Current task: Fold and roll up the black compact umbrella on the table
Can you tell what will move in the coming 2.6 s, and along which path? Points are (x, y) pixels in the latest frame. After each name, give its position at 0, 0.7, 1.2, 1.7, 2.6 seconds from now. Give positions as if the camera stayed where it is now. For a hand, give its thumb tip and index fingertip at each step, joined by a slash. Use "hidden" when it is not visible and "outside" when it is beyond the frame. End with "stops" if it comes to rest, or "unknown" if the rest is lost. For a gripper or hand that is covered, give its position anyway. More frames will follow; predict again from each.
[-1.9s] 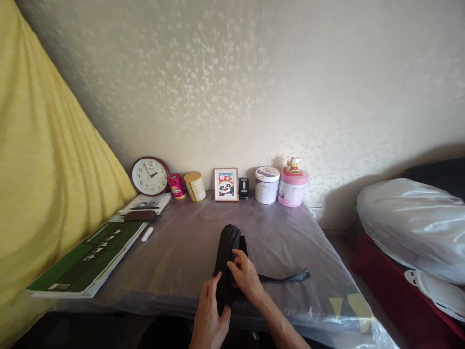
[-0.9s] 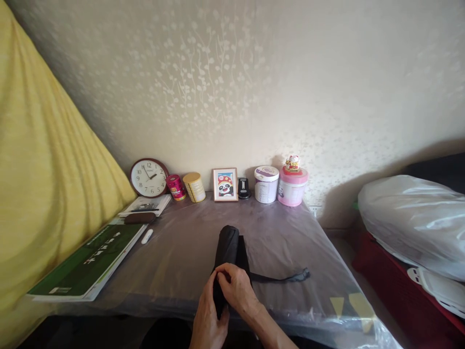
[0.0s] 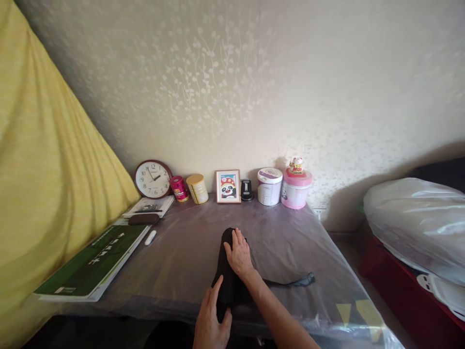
right hand: (226, 245)/(231, 232) (232, 246)/(226, 240) (246, 249)/(240, 247) (240, 271)/(229, 268) (240, 255)/(230, 252)

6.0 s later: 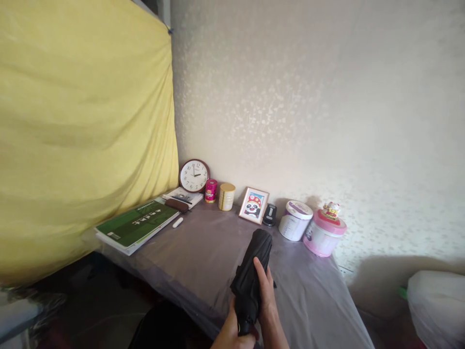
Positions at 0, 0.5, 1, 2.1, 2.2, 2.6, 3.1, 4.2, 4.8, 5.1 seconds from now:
black compact umbrella: (251, 278) (253, 281) (254, 282) (253, 287) (252, 287) (253, 288) (250, 289) (248, 283) stops
left hand: (252, 338)/(244, 293) (249, 339)/(247, 291) (249, 342)/(247, 287) (247, 346)/(248, 296) (246, 348)/(248, 299) (244, 348)/(239, 288) (239, 346)/(240, 284) (233, 322)/(242, 285) (232, 322)/(246, 291) (232, 324)/(245, 293)
right hand: (257, 260)/(254, 255) (259, 261)/(256, 260) (260, 260)/(256, 261) (261, 263)/(256, 266) (259, 263)/(255, 265) (258, 265)/(255, 266) (254, 267)/(251, 269) (253, 284)/(250, 275) (255, 291)/(252, 294) (248, 280)/(245, 283)

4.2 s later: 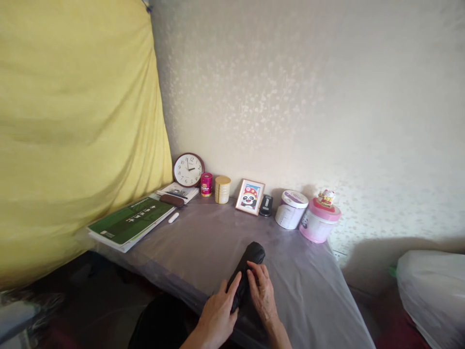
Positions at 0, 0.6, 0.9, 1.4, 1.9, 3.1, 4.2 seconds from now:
black compact umbrella: (245, 272) (244, 273) (244, 272) (242, 276) (239, 278) (243, 278) (238, 263)
left hand: (231, 309)/(240, 274) (231, 309)/(244, 280) (230, 311)/(242, 282) (229, 316)/(232, 276) (223, 321)/(229, 282) (218, 321)/(230, 282) (216, 288)/(213, 276)
right hand: (250, 272)/(247, 264) (252, 279)/(249, 282) (245, 269)/(242, 272) (255, 257)/(253, 258) (242, 268)/(235, 260) (282, 288)/(279, 286) (284, 291)/(278, 290)

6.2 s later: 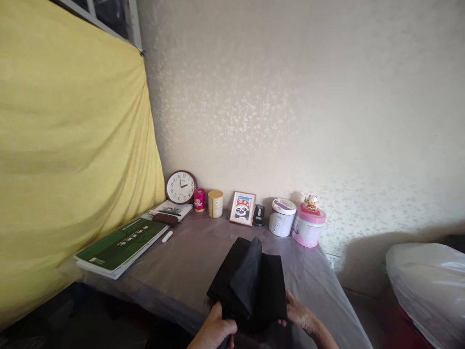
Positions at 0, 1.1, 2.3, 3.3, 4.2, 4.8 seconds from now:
black compact umbrella: (247, 284) (260, 302) (260, 303) (261, 299) (265, 304) (259, 301)
left hand: (236, 328)/(238, 308) outside/(243, 303) (234, 340)/(244, 315) (239, 328)/(253, 301) (235, 343)/(250, 298) outside/(249, 297)

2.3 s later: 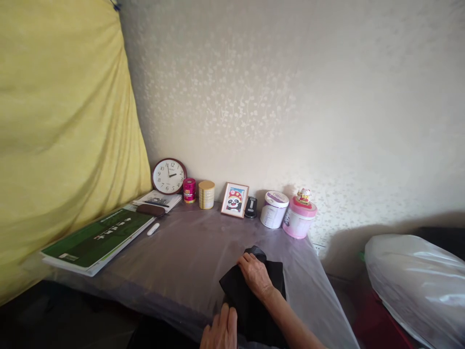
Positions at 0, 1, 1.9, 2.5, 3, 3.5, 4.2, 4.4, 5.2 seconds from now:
left hand: (223, 333)/(234, 307) (229, 320)/(244, 294) (225, 336)/(241, 291) (224, 345)/(240, 291) (226, 341)/(233, 293) (240, 327)/(246, 301) (226, 317)/(244, 293) (224, 320)/(240, 290) (228, 331)/(240, 290)
right hand: (240, 262)/(239, 266) (251, 257)/(246, 253) (290, 277)/(290, 277) (259, 276)/(257, 268) (242, 272)/(243, 262) (235, 273)/(230, 279) (243, 263)/(235, 263) (246, 253)/(240, 255) unknown

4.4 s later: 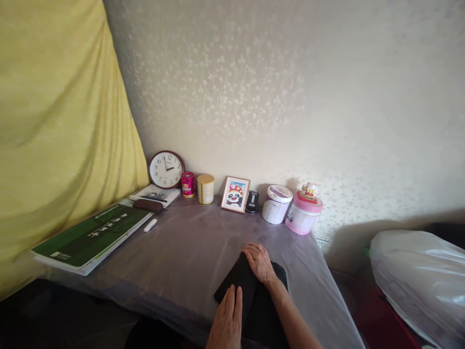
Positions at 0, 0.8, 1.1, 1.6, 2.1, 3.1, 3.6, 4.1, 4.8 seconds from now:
left hand: (224, 320)/(240, 290) (228, 334)/(241, 290) (230, 334)/(241, 291) (228, 336)/(239, 291) (230, 332)/(236, 292) (231, 323)/(247, 290) (228, 326)/(245, 289) (235, 330)/(244, 288) unknown

